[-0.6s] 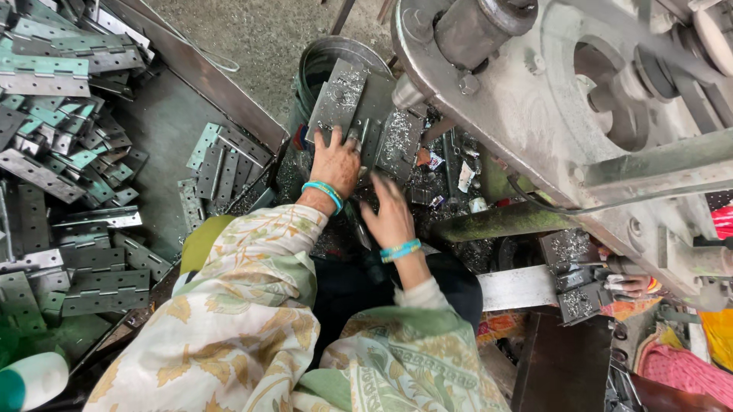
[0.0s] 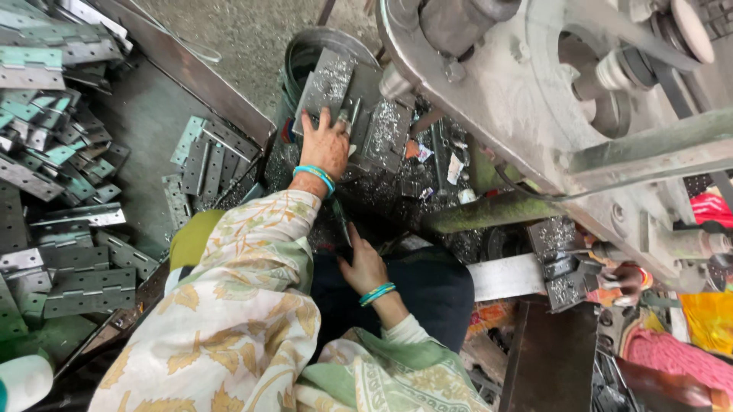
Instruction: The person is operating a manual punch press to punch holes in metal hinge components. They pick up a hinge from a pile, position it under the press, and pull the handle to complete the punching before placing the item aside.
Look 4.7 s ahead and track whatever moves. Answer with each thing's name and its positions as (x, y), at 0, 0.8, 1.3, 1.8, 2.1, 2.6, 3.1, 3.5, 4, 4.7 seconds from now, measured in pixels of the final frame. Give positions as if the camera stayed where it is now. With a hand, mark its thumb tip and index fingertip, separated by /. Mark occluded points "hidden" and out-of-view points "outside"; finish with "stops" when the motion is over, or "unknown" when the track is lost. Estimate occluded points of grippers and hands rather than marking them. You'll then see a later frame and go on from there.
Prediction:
steel hinge: (354, 118) (359, 114) (361, 109) (362, 101) (364, 101) (364, 95) (362, 89) (354, 90) stops
metal press lever handle: (341, 220) (348, 218) (342, 222) (341, 223) (344, 219) (346, 223) (337, 223) (317, 197) (319, 196) (330, 198)
steel hinge: (176, 200) (176, 200) (176, 200) (176, 200) (176, 200) (176, 200) (176, 200) (173, 193) (169, 186) (281, 124)
left hand: (342, 142)/(341, 131) (347, 139)/(347, 126) (348, 132)/(348, 120) (348, 133)/(348, 119) (349, 132)/(346, 119) (354, 135)/(348, 124) (350, 128)/(345, 108) (182, 193)/(164, 173) (176, 209)/(157, 188) (292, 127)/(281, 103)
right hand: (339, 258)/(353, 219) (351, 246)/(359, 215) (343, 256)/(352, 221) (342, 255)/(350, 219) (349, 250)/(355, 217) (348, 248)/(353, 216) (336, 262)/(344, 227) (337, 238)/(343, 207) stops

